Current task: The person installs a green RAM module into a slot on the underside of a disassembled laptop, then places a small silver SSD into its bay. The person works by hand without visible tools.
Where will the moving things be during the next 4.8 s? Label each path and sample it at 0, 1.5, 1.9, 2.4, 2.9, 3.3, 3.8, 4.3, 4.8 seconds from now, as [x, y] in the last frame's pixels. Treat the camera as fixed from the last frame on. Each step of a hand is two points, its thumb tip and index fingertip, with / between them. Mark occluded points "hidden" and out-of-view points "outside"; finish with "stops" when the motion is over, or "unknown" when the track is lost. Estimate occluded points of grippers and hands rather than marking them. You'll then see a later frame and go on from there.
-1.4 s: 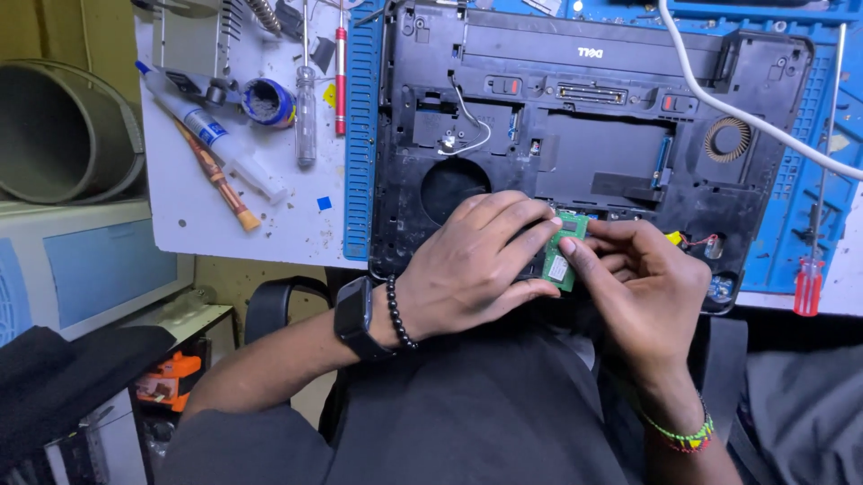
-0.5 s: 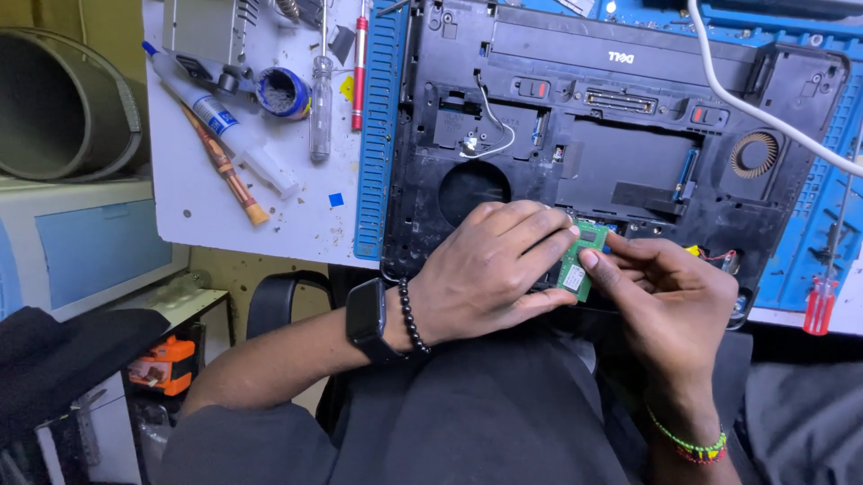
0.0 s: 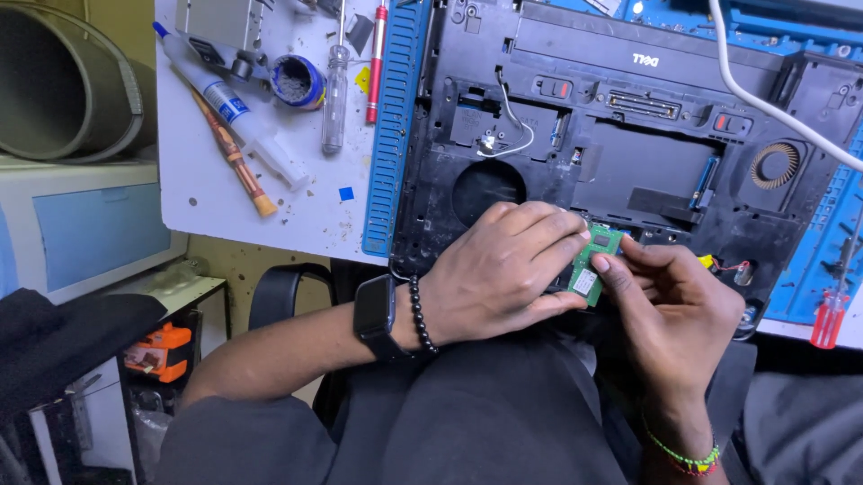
left hand: [585, 307]/[582, 240] [569, 307]/[576, 249] stops
right hand: [602, 255]/[621, 249] [586, 295]/[613, 242] [584, 287]/[605, 247] [589, 312]/[613, 242] [592, 298]/[617, 237] [590, 294]/[598, 255] [588, 281]/[594, 259] [625, 288]/[625, 263] [622, 300]/[595, 269]

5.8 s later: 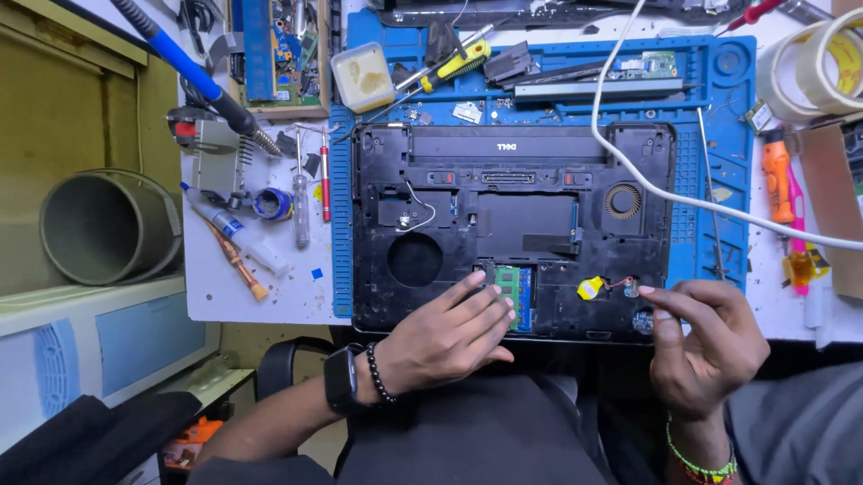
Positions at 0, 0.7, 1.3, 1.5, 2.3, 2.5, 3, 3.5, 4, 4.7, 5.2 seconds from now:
small green circuit board with ribbon cable: [657, 65] [657, 65] [657, 65] [657, 65] [657, 65] [628, 68] [640, 66] [681, 61] [683, 110] [587, 227] [549, 271]
left hand: [517, 356]/[513, 313] [522, 348]/[528, 311] [521, 340]/[526, 317] [515, 335]/[525, 316] [498, 329]/[514, 313] [502, 330]/[518, 314] [511, 332]/[519, 317] [515, 334]/[523, 317] [537, 334]/[546, 303] [538, 247]/[554, 198] [528, 283]/[537, 250]
right hand: [667, 297]/[654, 287] [724, 285]/[712, 274] [715, 91]/[712, 67] [694, 67]/[664, 49] [658, 59]/[652, 53] [649, 66]/[636, 58] [663, 35]/[664, 30] [713, 20]/[709, 22] [707, 82]/[699, 78] [616, 233]/[600, 209] [567, 278]/[568, 264]

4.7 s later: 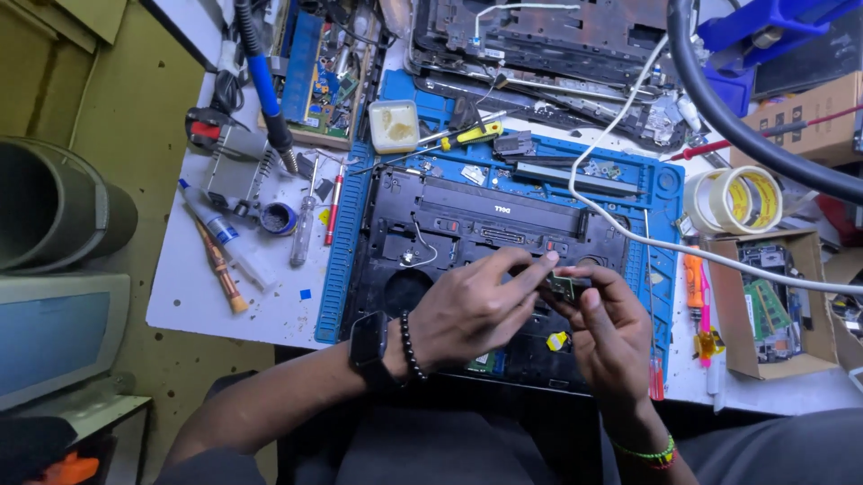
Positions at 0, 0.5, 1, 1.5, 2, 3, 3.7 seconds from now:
small green circuit board with ribbon cable: [562, 286] [529, 319] [531, 320] [532, 328] [528, 354] [515, 373] [505, 433]
left hand: [532, 295]/[553, 257] [523, 324]/[537, 296] [527, 320]/[532, 290] [520, 336]/[529, 306] [501, 370]/[520, 363] [480, 377]/[486, 380] [492, 421]/[501, 416]
right hand: [587, 293]/[574, 272] [544, 326]/[546, 314] [559, 322]/[549, 307] [561, 328]/[552, 312] [562, 345]/[559, 328] [551, 367]/[535, 332] [514, 436]/[498, 412]

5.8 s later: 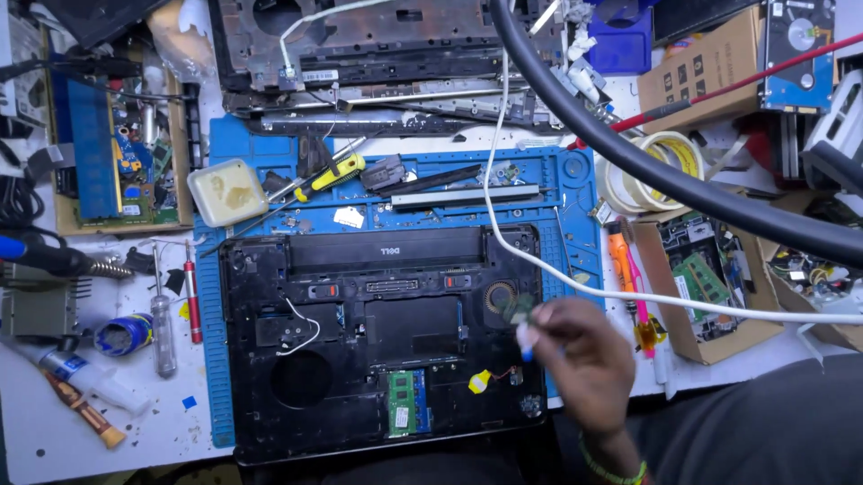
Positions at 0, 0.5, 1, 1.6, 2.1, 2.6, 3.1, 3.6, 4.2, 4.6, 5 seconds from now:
small green circuit board with ribbon cable: [516, 310] [517, 169] stops
small silver SSD card: [603, 213] [603, 213] [626, 213] [504, 391] outside [427, 484] [371, 469] [338, 452] [327, 459] [347, 481] [338, 470]
right hand: [529, 338]/[545, 320] [638, 190]/[633, 175] [638, 211]/[637, 197] [519, 390]/[524, 372] outside [454, 478]/[467, 436] [388, 475]/[387, 457] [363, 455]/[370, 425] [347, 472]/[336, 451] outside/[357, 463] [353, 483]/[353, 461]

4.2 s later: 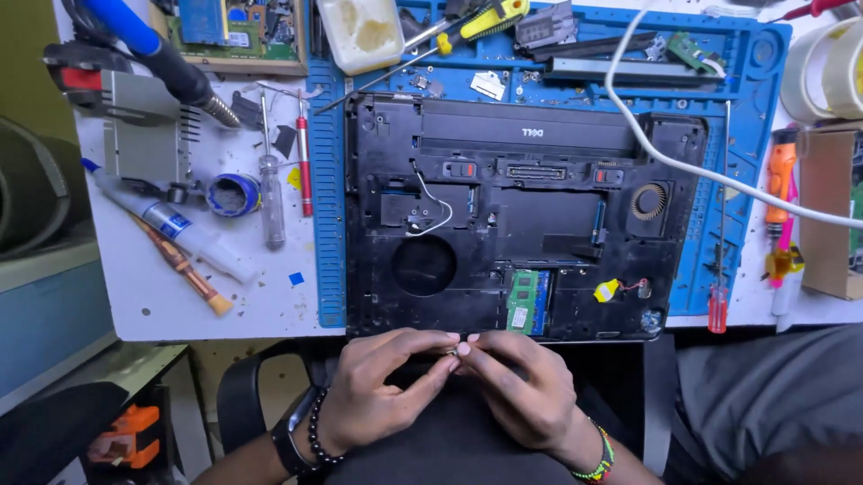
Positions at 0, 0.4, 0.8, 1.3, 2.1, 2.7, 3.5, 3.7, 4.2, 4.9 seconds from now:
small silver SSD card: [454, 352] [476, 374] [471, 363] [476, 375] hidden hidden hidden hidden hidden hidden
left hand: [454, 361]/[453, 339] [443, 376]/[442, 377] [482, 376]/[481, 358] [427, 354]/[424, 355] [597, 376]/[570, 366] [625, 340]/[640, 323] [632, 328]/[636, 321] [654, 344]/[657, 338] [603, 349]/[606, 340] [629, 332]/[638, 315]
right hand: [469, 367]/[462, 345] [471, 390]/[489, 359] [488, 378]/[488, 356] [474, 388]/[490, 357] [504, 415]/[505, 401] [496, 406]/[464, 388] [520, 402]/[498, 386] [524, 421]/[491, 403] [487, 412]/[473, 402] [461, 326]/[451, 319]

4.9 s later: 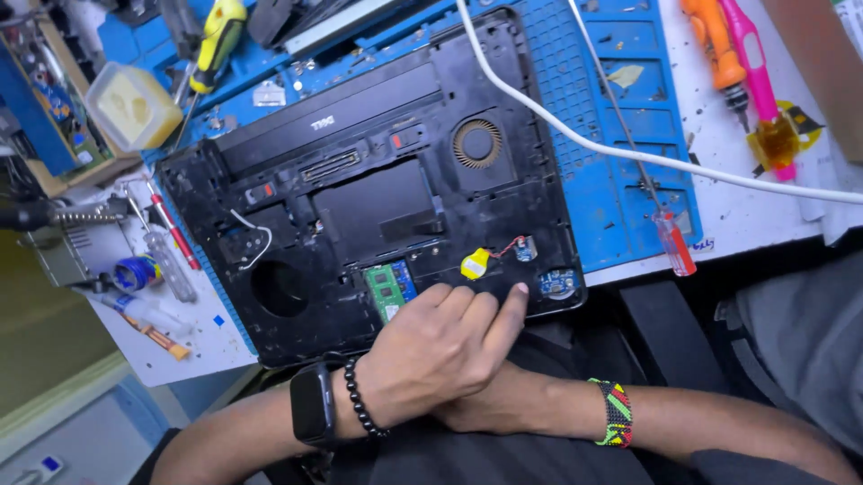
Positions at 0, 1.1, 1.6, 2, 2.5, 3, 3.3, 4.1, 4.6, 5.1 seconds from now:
small silver SSD card: hidden hidden hidden hidden hidden hidden hidden hidden [380, 426] [300, 444]
left hand: [503, 317]/[522, 291] [536, 306]/[539, 280] [538, 305]/[550, 286] [530, 314]/[540, 274] [541, 299]/[530, 285] [536, 303]/[525, 294] [565, 317]/[569, 279] [557, 342]/[580, 294] [269, 407]/[261, 397] [220, 289]/[233, 265]
right hand: [462, 314]/[451, 310] [472, 304]/[459, 299] [468, 301]/[455, 296] [450, 331]/[432, 324] [452, 362]/[431, 352] [446, 379]/[427, 370] [442, 374]/[411, 363] [480, 379]/[444, 365] [387, 437]/[384, 421] [301, 453]/[307, 433]

